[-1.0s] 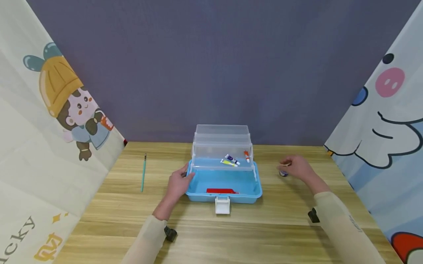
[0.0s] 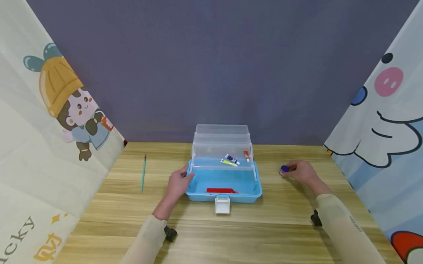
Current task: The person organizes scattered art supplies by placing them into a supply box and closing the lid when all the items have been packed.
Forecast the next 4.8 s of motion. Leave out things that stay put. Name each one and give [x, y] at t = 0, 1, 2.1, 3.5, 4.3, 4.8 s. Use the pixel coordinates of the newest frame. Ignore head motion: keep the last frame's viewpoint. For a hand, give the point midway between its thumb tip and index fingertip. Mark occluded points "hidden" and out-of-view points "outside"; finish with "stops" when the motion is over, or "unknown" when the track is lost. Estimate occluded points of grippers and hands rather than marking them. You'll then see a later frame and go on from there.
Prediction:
purple-lidded paint jar: [284, 171] [279, 164] [258, 140] [247, 135] [244, 138] [244, 138]
right hand: [287, 172] [282, 164] [259, 140] [249, 135] [275, 144] [299, 149]

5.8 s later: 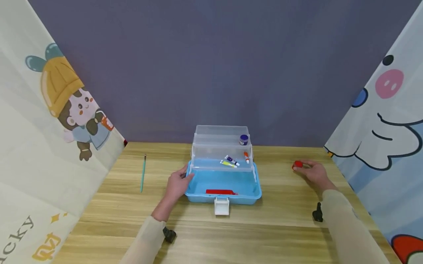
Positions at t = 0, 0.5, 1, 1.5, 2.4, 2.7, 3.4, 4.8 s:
red paint jar: [298, 166] [297, 165] [292, 157] [280, 147] [255, 135] [245, 133] [236, 134] [236, 141]
right hand: [300, 165] [300, 165] [297, 156] [283, 146] [256, 133] [246, 132] [237, 133] [267, 144]

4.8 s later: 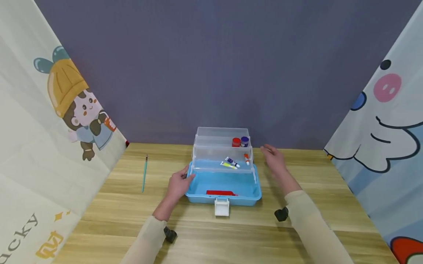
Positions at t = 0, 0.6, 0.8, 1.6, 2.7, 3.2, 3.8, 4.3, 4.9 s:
left hand: [192, 170] [192, 171] [192, 171] [192, 170] [140, 184] [140, 190] [139, 190] [138, 189] [132, 187]
right hand: [267, 146] [262, 164] [258, 170] [257, 173] stops

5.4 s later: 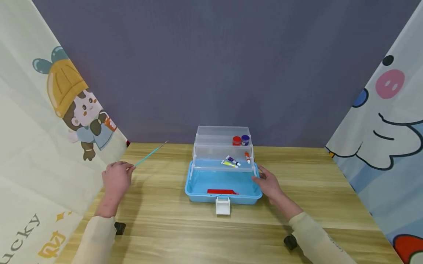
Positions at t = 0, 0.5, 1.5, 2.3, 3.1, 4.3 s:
teal paintbrush: [147, 156] [162, 139] [208, 123] [225, 128] [223, 133] [223, 133]
left hand: [133, 168] [147, 147] [194, 127] [215, 130] [212, 127] [190, 155]

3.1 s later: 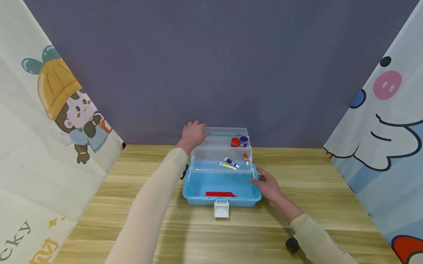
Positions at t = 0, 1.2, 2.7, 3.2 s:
left hand: [210, 129] [188, 157] [192, 170] [192, 170]

